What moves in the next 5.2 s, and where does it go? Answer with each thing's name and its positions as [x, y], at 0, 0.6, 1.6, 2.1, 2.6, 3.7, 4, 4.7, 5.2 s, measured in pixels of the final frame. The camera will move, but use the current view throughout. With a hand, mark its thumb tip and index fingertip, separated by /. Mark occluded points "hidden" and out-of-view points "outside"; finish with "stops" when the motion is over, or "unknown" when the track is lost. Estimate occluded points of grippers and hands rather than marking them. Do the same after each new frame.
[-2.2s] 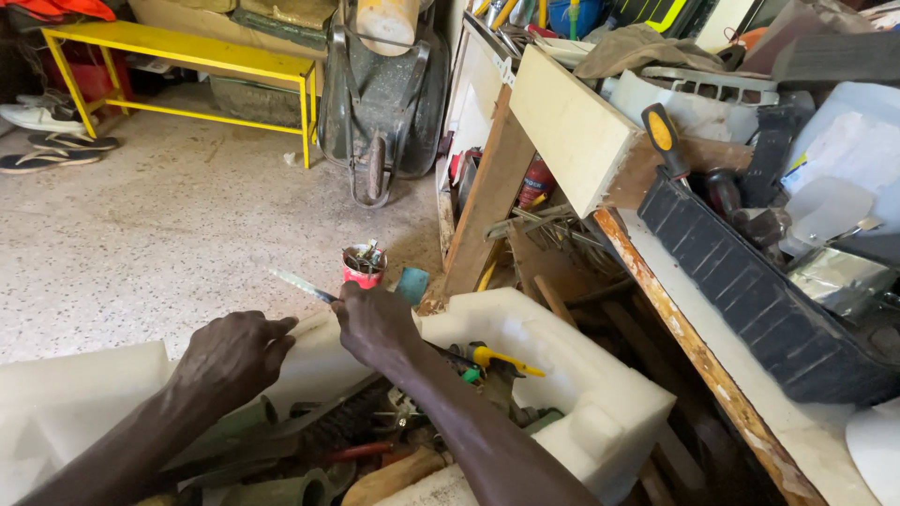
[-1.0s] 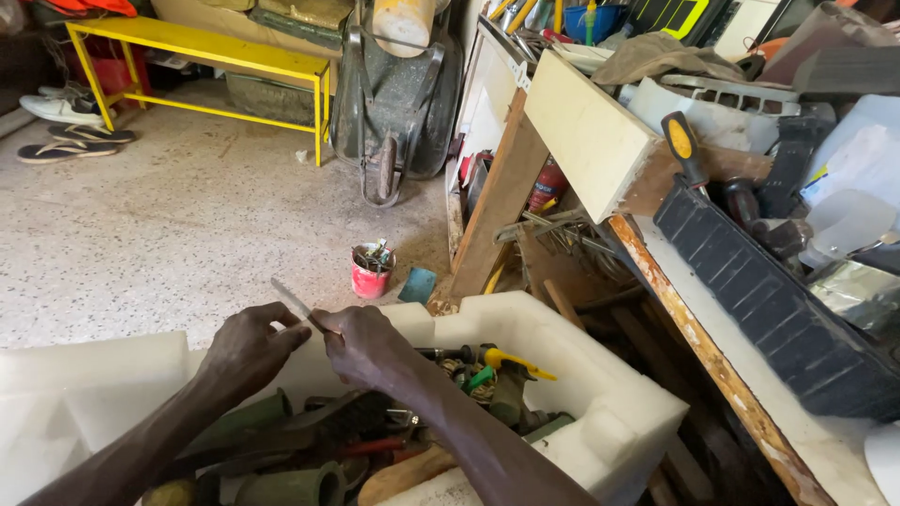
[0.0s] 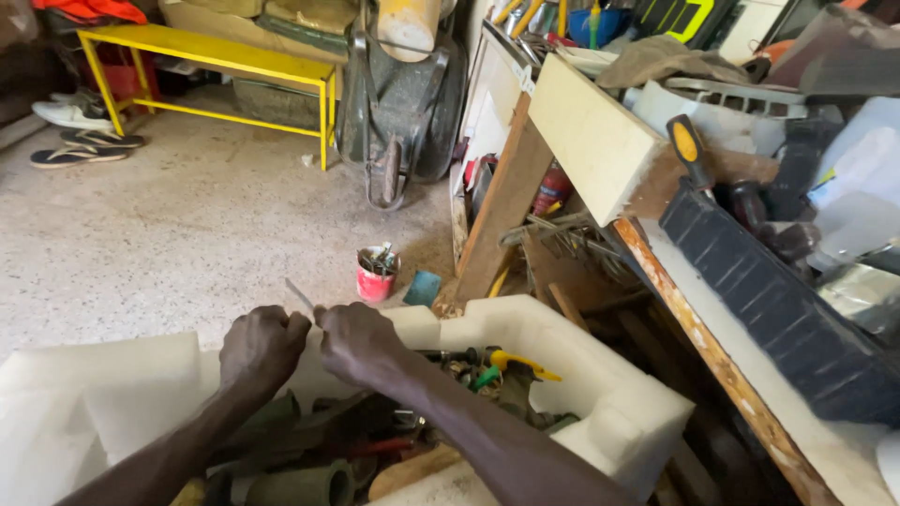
hacksaw blade: [304, 298] [310, 304] [300, 302] [320, 319] [326, 326] [339, 334] [320, 317] [349, 338] [430, 344]
small wooden stick: hidden hidden [309, 334] [303, 331] [308, 335] [321, 336] [311, 334] [327, 334] [326, 331]
left hand: [293, 319]/[288, 344] [296, 321]/[285, 343] [303, 336]/[300, 333] [317, 340]/[313, 335] [314, 338]/[307, 334] [311, 347]/[310, 339] [303, 349]/[309, 335] [316, 348]/[313, 334] [319, 345]/[315, 325]
right hand: [323, 328]/[324, 338] [330, 350]/[334, 355] [322, 334]/[315, 338] [346, 367]/[347, 358] [361, 378]/[355, 363] [394, 373]/[369, 360] [348, 362]/[344, 353] [408, 385]/[369, 356] [415, 311]/[409, 310]

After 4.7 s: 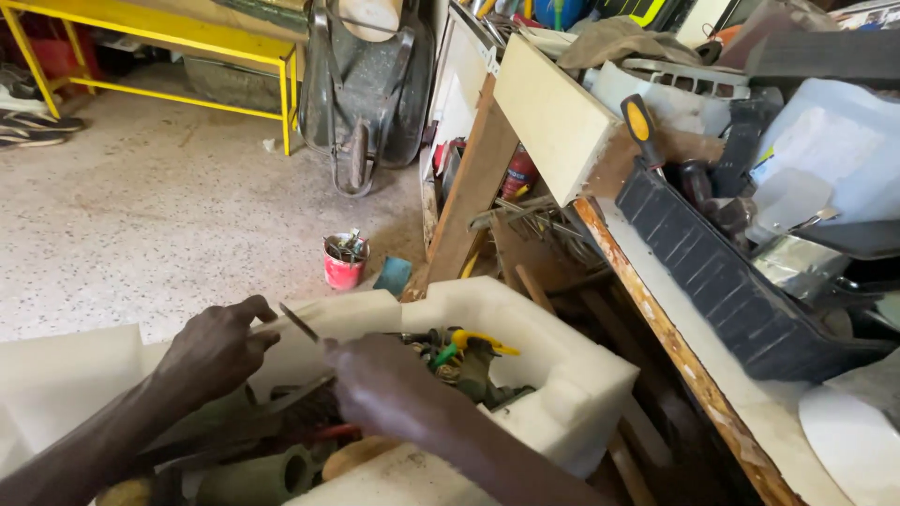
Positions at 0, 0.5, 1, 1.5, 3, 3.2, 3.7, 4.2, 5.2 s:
hacksaw blade: [304, 326] [390, 329] [293, 298] [275, 292] [267, 293] [274, 301] [272, 300] [268, 297] [269, 291]
right hand: [366, 371]/[326, 344] [374, 297]/[368, 296] [327, 299]/[317, 304] [313, 331]/[304, 321] [294, 347]/[288, 334] [310, 357]/[306, 339] [296, 345]/[304, 346] [298, 350]/[300, 349] [289, 350]/[292, 342]

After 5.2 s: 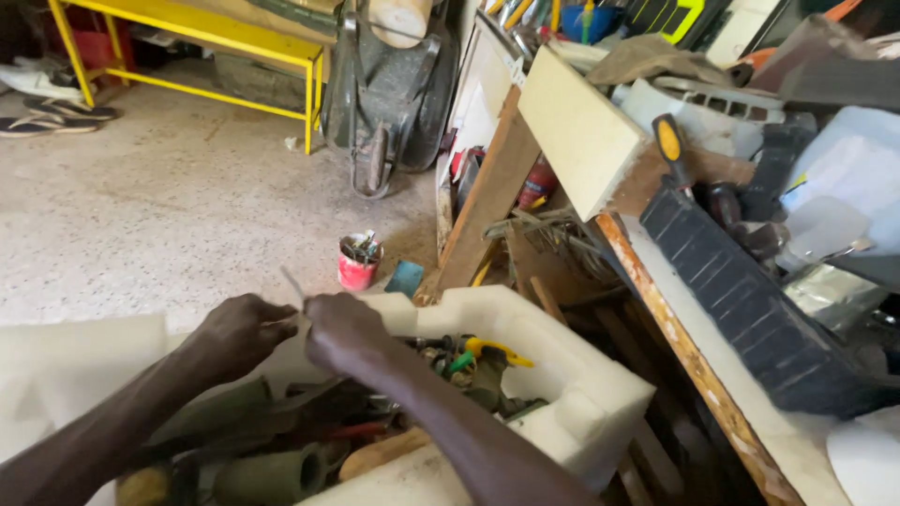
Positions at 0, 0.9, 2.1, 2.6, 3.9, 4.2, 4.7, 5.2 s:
hacksaw blade: [295, 285] [322, 311] [311, 301] [317, 304] [304, 296] [320, 302] [327, 310] [324, 310]
small wooden stick: [295, 318] [308, 318] [302, 314] [303, 318] [298, 316] [308, 310] stops
right hand: [312, 344]/[314, 337] [363, 355]/[346, 331] [344, 345]/[327, 324] [349, 342]/[338, 340] [347, 341]/[326, 324] [360, 354]/[343, 344] [386, 360]/[354, 344] [372, 373]/[343, 336]

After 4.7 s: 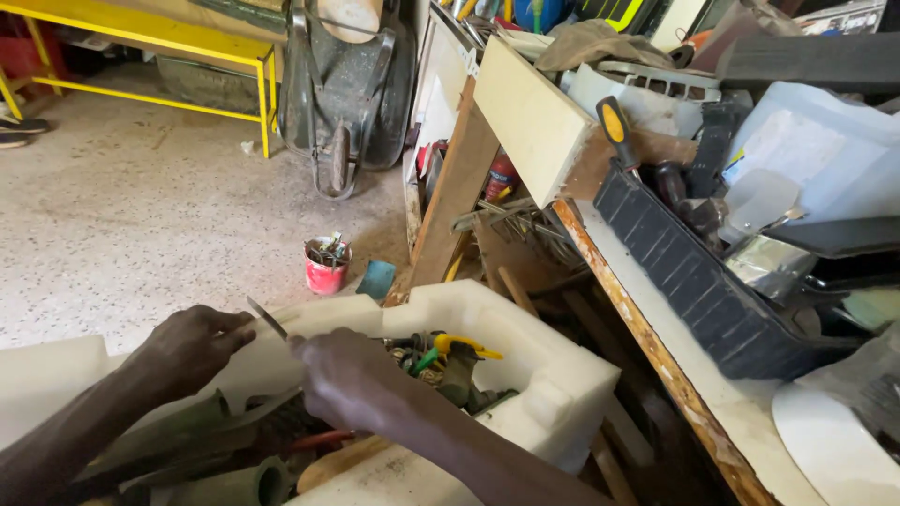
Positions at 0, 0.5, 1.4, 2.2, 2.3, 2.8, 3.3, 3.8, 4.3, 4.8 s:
hacksaw blade: [271, 320] [265, 320] [250, 310] [265, 321] [250, 318] [371, 284] [341, 313] [347, 333] [296, 270] [241, 316]
small wooden stick: [262, 322] [257, 323] [248, 325] [252, 319] [240, 317] [263, 307] [284, 304] [262, 318] [258, 323] [238, 329]
left hand: [250, 332]/[255, 324] [245, 330]/[251, 327] [241, 331]/[242, 325] [242, 326]/[250, 330] [227, 324]/[227, 351] [241, 329]/[252, 304] [261, 313]/[285, 295] [244, 329]/[251, 311] [245, 329]/[241, 320] [232, 344]/[233, 340]
right hand: [339, 367]/[304, 353] [320, 383]/[289, 346] [305, 363]/[282, 333] [288, 345]/[298, 379] [287, 357]/[282, 352] [345, 284]/[342, 287] [304, 277]/[311, 300] [332, 287]/[320, 298] [307, 294]/[303, 269] [291, 347]/[270, 335]

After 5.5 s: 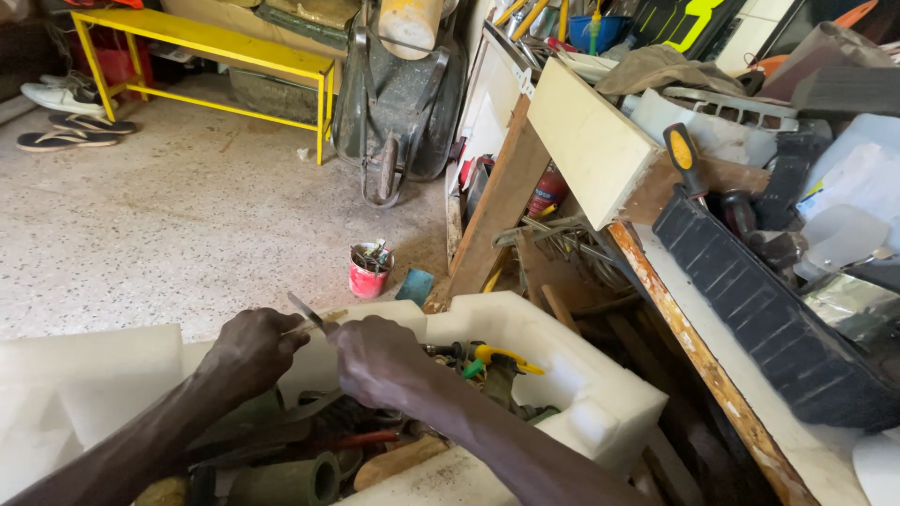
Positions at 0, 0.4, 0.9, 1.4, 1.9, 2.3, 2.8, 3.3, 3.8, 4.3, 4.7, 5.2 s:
hacksaw blade: [311, 313] [316, 317] [312, 313] [303, 307] [304, 310] [306, 304] [308, 304] [326, 323] [330, 326] [336, 329] [322, 320] [312, 313]
left hand: [305, 334]/[305, 326] [306, 337]/[307, 337] [306, 338]/[306, 335] [305, 340]/[309, 328] [301, 337]/[303, 325] [307, 338]/[309, 330] [300, 344]/[306, 328] [309, 334]/[295, 347] [310, 334]/[308, 339] [316, 338]/[319, 331] [309, 337]/[313, 328] [304, 333]/[305, 332]
right hand: [365, 370]/[356, 364] [359, 376]/[362, 373] [339, 374]/[345, 361] [330, 365]/[335, 357] [327, 343]/[324, 345] [318, 359]/[326, 342] [334, 359]/[331, 350] [372, 371]/[349, 355] [381, 379]/[350, 350] [387, 377]/[358, 348] [365, 361]/[344, 344] [347, 367]/[329, 353]

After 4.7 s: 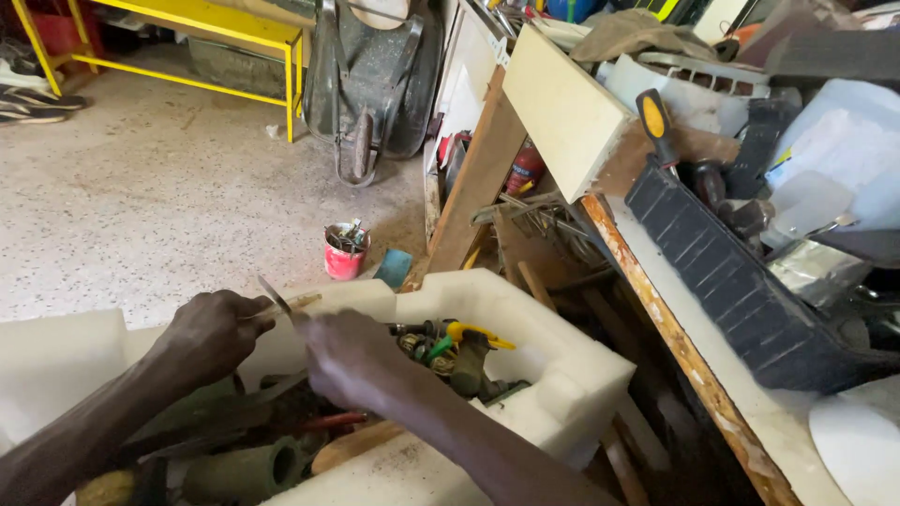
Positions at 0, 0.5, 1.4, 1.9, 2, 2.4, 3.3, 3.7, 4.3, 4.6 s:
hacksaw blade: [278, 299] [266, 292] [281, 284] [282, 291] [271, 280] [291, 299] [296, 305] [272, 286] [303, 310] [285, 283]
left hand: [268, 318]/[274, 309] [262, 314]/[265, 313] [282, 312]/[277, 324] [279, 312]/[268, 318] [277, 311]/[266, 318] [287, 309]/[283, 318] [279, 307]/[281, 324] [272, 317]/[275, 308] stops
right hand: [326, 340]/[304, 324] [305, 347]/[287, 334] [314, 324]/[296, 305] [313, 350]/[297, 318] [298, 329]/[289, 318] [330, 350]/[319, 333] [350, 355]/[313, 323] [322, 331]/[297, 311] [353, 355]/[325, 327] [317, 327]/[309, 311]

